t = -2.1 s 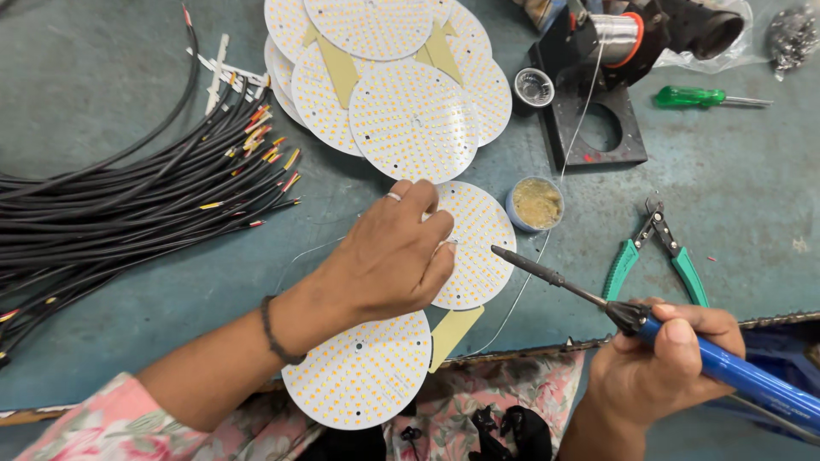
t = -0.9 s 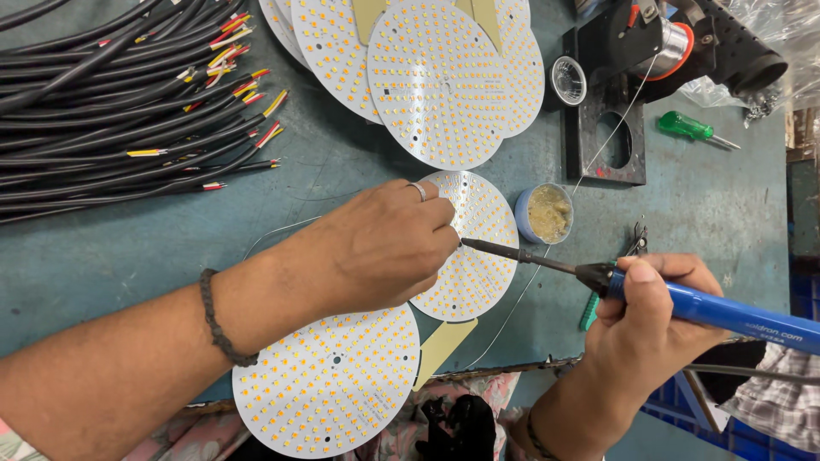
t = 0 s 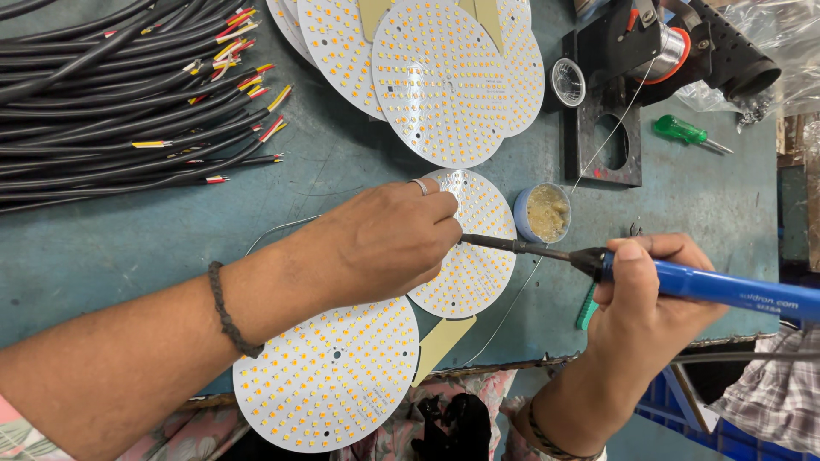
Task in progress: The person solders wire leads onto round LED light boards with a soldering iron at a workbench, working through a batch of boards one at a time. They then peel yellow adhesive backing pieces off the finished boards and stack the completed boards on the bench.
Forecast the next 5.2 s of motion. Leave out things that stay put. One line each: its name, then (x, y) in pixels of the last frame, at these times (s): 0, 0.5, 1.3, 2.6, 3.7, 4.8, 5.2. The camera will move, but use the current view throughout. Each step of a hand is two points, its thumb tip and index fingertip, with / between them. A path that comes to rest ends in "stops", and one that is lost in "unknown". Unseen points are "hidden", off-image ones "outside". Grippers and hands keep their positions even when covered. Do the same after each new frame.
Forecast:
blue soldering iron: (641, 271) (638, 273) (642, 276) (637, 263) (640, 271) (638, 266) (668, 264)
thin solder wire: (500, 324) (497, 320) (492, 313) (491, 310) stops
left hand: (430, 261)/(427, 248) (429, 253)/(425, 243) (433, 248)/(430, 237) (433, 237)/(422, 239) (424, 234)/(414, 228) (437, 224)/(427, 220) (414, 250)/(394, 239)
right hand: (634, 241)/(620, 254) (625, 247)/(614, 258) (649, 249)/(647, 262) (630, 238)/(622, 248) (638, 244)/(633, 256) (622, 237)/(617, 247) (669, 237)/(652, 247)

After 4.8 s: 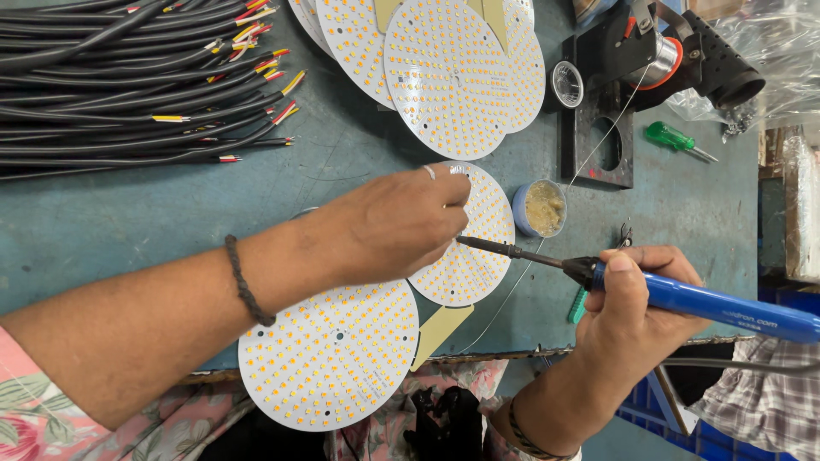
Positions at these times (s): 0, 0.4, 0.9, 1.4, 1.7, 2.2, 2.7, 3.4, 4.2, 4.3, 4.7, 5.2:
blue soldering iron: (635, 282) (664, 281) (621, 234) (625, 228) (654, 238) (624, 214) (623, 219) (636, 233) (574, 290) (572, 286) (563, 282) (559, 277)
thin solder wire: (493, 318) (501, 325) (496, 329) (499, 330) (497, 335) (487, 335) (483, 339) (475, 344) (453, 333) (452, 331) (445, 322) (417, 325)
left hand: (444, 235)/(435, 230) (434, 265)/(416, 254) (316, 344)/(306, 333) (313, 347)/(306, 340) (322, 347)/(312, 338) (343, 342)/(329, 338) (351, 329)/(337, 326) (349, 329)/(337, 327) (327, 311)/(306, 312) (326, 309)/(305, 310) (322, 297)/(301, 300) (281, 301)/(259, 301)
right hand: (621, 254)/(616, 263) (665, 255)/(650, 264) (612, 209)/(607, 216) (615, 203)/(610, 210) (652, 212)/(639, 221) (627, 189)/(620, 198) (633, 195)/(622, 210) (640, 209)/(632, 221) (567, 260)/(582, 264) (566, 258)/(578, 261) (556, 253)/(570, 258) (548, 248)/(559, 254)

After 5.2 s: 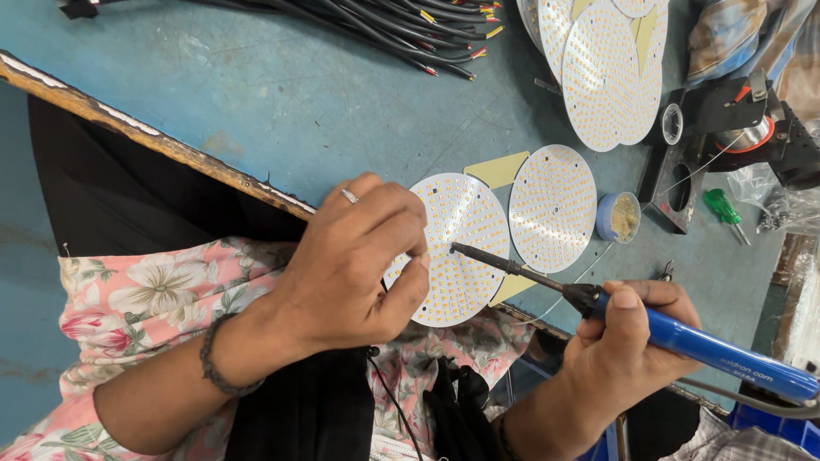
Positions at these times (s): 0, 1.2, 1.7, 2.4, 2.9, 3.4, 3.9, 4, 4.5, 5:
blue soldering iron: (633, 318) (627, 317) (626, 315) (634, 311) (654, 322) (635, 304) (632, 303) (633, 303) (643, 308) (689, 320)
thin solder wire: (541, 315) (535, 311) (532, 309) (532, 305) (536, 313) (536, 301) (538, 304) (540, 304) (546, 314) (560, 314)
left hand: (419, 261)/(410, 254) (425, 255)/(415, 252) (427, 252)/(417, 247) (407, 263)/(396, 253) (411, 271)/(400, 259) (409, 259)/(395, 251) (411, 260)/(397, 254) (413, 260)/(399, 253) (408, 227)/(394, 220) (405, 230)/(390, 223)
right hand: (633, 291)/(635, 300) (629, 289)/(636, 297) (626, 285)/(632, 294) (639, 286)/(649, 298) (657, 288)/(684, 301) (641, 275)/(647, 290) (636, 273)/(636, 289) (636, 272)/(628, 292) (644, 277)/(643, 292) (701, 299)/(705, 312)

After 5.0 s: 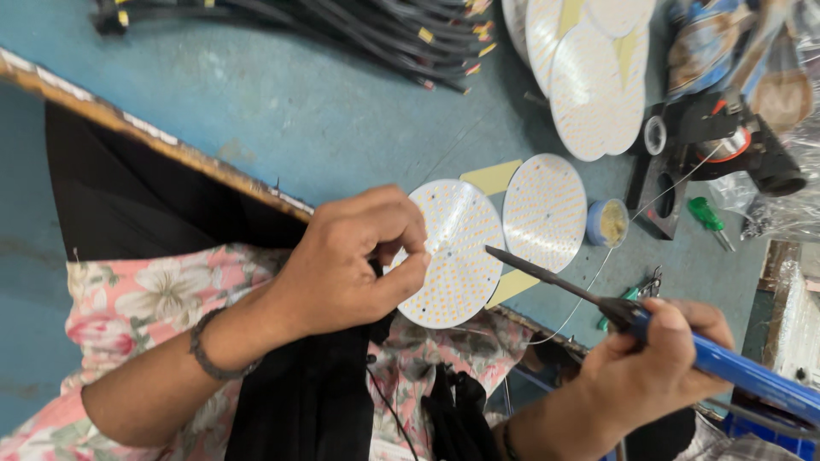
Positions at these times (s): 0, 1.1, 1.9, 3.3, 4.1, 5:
blue soldering iron: (666, 336) (776, 330) (711, 197) (724, 219) stops
thin solder wire: (553, 333) (574, 253) stops
round white LED board: (545, 214) (458, 176) outside outside outside outside
round white LED board: (446, 254) (309, 212) outside (510, 12) (480, 18) (482, 149)
yellow backing piece: (491, 178) (381, 124) outside outside outside (426, 48)
yellow backing piece: (511, 286) (423, 254) outside outside outside (589, 83)
left hand: (422, 262)/(409, 255) (263, 238)/(287, 235) (455, 19)/(455, 1) outside outside outside
right hand: (675, 318)/(680, 328) (787, 317)/(769, 317) (696, 187)/(699, 179) (432, 85)/(484, 8) (458, 65)/(466, 6) (571, 79)/(558, 63)

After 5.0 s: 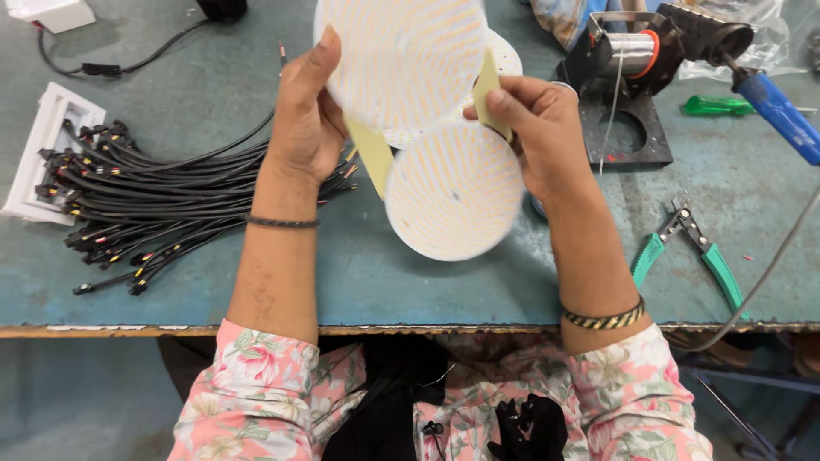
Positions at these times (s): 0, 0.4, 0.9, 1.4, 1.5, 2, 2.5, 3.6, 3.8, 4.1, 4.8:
round white LED board: (401, 45) (379, 104) (367, 109) (356, 127) (358, 118) (348, 123) (323, 131) (344, 160) (385, 127) (366, 155) (401, 376)
round white LED board: (454, 191) (448, 221) (450, 226) (429, 256) (434, 229) (430, 232) (432, 251) (460, 242) (490, 215) (471, 215) (423, 304)
yellow backing piece: (370, 151) (361, 192) (356, 197) (336, 217) (348, 198) (346, 195) (354, 200) (405, 180) (446, 122) (441, 116) (451, 208)
yellow backing piece: (489, 92) (476, 125) (490, 133) (482, 173) (476, 141) (470, 147) (476, 163) (538, 172) (578, 146) (537, 218) hidden
left hand: (351, 60)/(375, 52) (357, 70)/(375, 49) (367, 78)/(368, 56) (353, 80)/(356, 53) (362, 72)/(358, 51) (367, 74)/(383, 46) (344, 55)/(390, 45) (422, 113)/(451, 106) (473, 171)/(489, 157) (467, 180)/(481, 160) (430, 280)/(446, 258)
right hand: (488, 94)/(475, 88) (480, 121)/(474, 126) (488, 137)/(496, 148) (483, 163)/(481, 171) (470, 138)/(477, 150) (465, 146)/(470, 151) (483, 151)/(482, 159) (537, 172)/(545, 173) (581, 144)/(589, 145) (558, 177)/(571, 179) (670, 190)/(639, 148)

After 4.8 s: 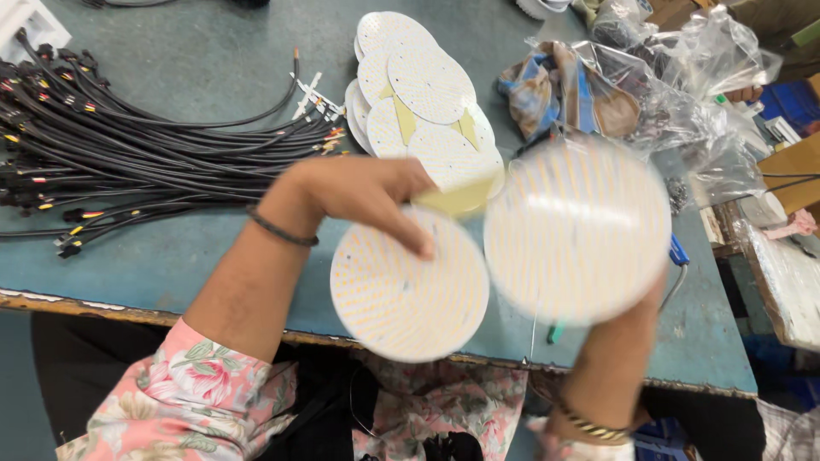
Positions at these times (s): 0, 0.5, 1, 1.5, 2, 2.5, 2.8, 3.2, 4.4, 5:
round white LED board: (577, 230) (563, 285) (629, 275) (595, 359) (566, 294) (387, 280) (362, 278) (362, 278) (362, 278) hidden
round white LED board: (409, 283) (414, 270) (435, 308) (436, 301) (396, 397) (310, 329) (373, 293) (441, 326) (489, 338) (347, 302)
yellow backing piece: (456, 199) (492, 225) (471, 237) (433, 261) (393, 286) (259, 250) (291, 234) (360, 282) (403, 246) (428, 254)
left hand: (426, 258)/(435, 246) (451, 247)/(459, 239) (461, 266)/(467, 270) (428, 295)/(413, 296) (381, 330)/(386, 335) (272, 292)/(291, 291) (317, 274)/(333, 275) (372, 297)/(360, 295) (421, 280)/(396, 280) (311, 283)/(313, 248)
right hand: (614, 224)/(591, 193) (575, 284)/(574, 261) (597, 257)/(611, 241) (541, 329)/(597, 304) (549, 266)/(552, 233) (384, 263)/(404, 223) (460, 287)/(437, 255) (484, 349)/(502, 329) (527, 368)/(536, 350) (446, 286)/(454, 267)

